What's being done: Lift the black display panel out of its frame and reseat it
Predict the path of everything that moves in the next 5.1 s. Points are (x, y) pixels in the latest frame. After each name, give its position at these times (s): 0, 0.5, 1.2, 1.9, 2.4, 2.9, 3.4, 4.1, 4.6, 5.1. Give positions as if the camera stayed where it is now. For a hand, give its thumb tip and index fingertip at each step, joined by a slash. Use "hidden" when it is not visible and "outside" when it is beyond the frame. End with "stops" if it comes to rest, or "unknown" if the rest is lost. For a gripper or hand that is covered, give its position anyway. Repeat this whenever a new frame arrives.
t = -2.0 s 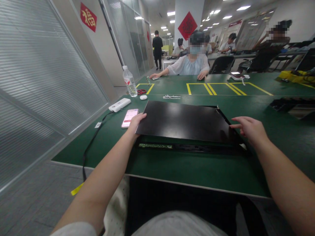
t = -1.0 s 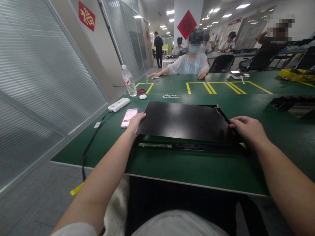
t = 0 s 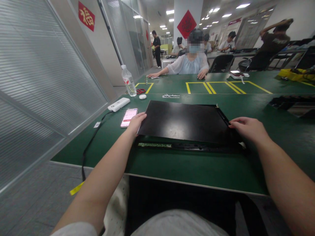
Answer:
left hand: (148, 115)/(148, 113) (148, 115)/(149, 113) (150, 115)/(151, 113) (149, 115)/(150, 112) (151, 117)/(150, 113) (153, 122)/(150, 120) unknown

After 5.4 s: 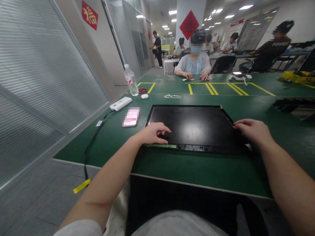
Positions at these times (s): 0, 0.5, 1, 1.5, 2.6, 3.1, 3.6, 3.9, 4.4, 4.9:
left hand: (168, 143)/(171, 134) (167, 143)/(169, 140) (163, 128)/(163, 127) (149, 124)/(147, 126) (147, 121)/(149, 122) (151, 116)/(150, 114) (151, 115)/(150, 111) (151, 113)/(150, 110) (154, 116)/(147, 110) (155, 114)/(152, 112)

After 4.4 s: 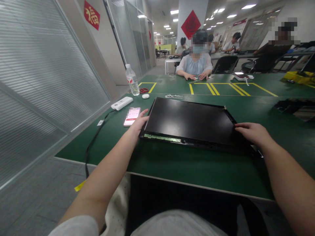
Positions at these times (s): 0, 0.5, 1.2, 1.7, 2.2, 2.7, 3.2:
black display panel: (192, 121) (192, 120) (192, 121) (192, 121) (192, 121) (193, 118) (195, 112)
left hand: (154, 116)/(148, 110) (156, 114)/(153, 111) (152, 122)/(156, 112) (151, 123)/(157, 113) (154, 117)/(155, 111) (156, 115)/(156, 112) (149, 111)/(149, 105)
right hand: (235, 128)/(234, 128) (236, 128)/(234, 128) (235, 128)/(234, 128) (237, 128)/(235, 128) (236, 128)/(233, 127) (235, 126)/(236, 123) (245, 118)/(238, 114)

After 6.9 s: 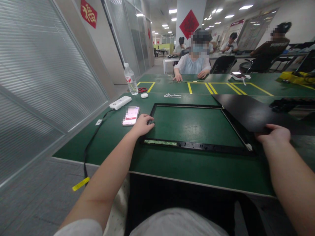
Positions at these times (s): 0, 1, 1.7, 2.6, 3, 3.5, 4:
black display panel: hidden (246, 104) (198, 119) (188, 121) (190, 121) (191, 122) (192, 121)
left hand: (154, 124)/(154, 121) (152, 115)/(152, 112) (144, 110)/(149, 104) (149, 111)/(149, 107) (151, 111)/(151, 108) (154, 111)/(154, 109) (154, 118)/(157, 110)

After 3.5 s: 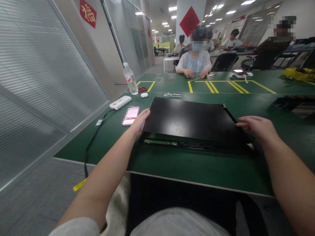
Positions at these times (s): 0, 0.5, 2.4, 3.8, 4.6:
left hand: (153, 111)/(153, 109) (153, 117)/(156, 110) (154, 120)/(155, 112) (153, 116)/(153, 111) (155, 121)/(152, 120)

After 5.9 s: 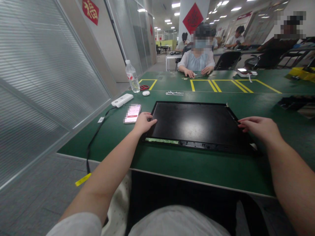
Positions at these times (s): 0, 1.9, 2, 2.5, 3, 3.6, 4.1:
left hand: (156, 120)/(154, 120) (151, 120)/(151, 119) (151, 120)/(152, 119) (150, 120)/(154, 119) (152, 115)/(153, 110) (152, 113)/(151, 110) (155, 114)/(153, 111)

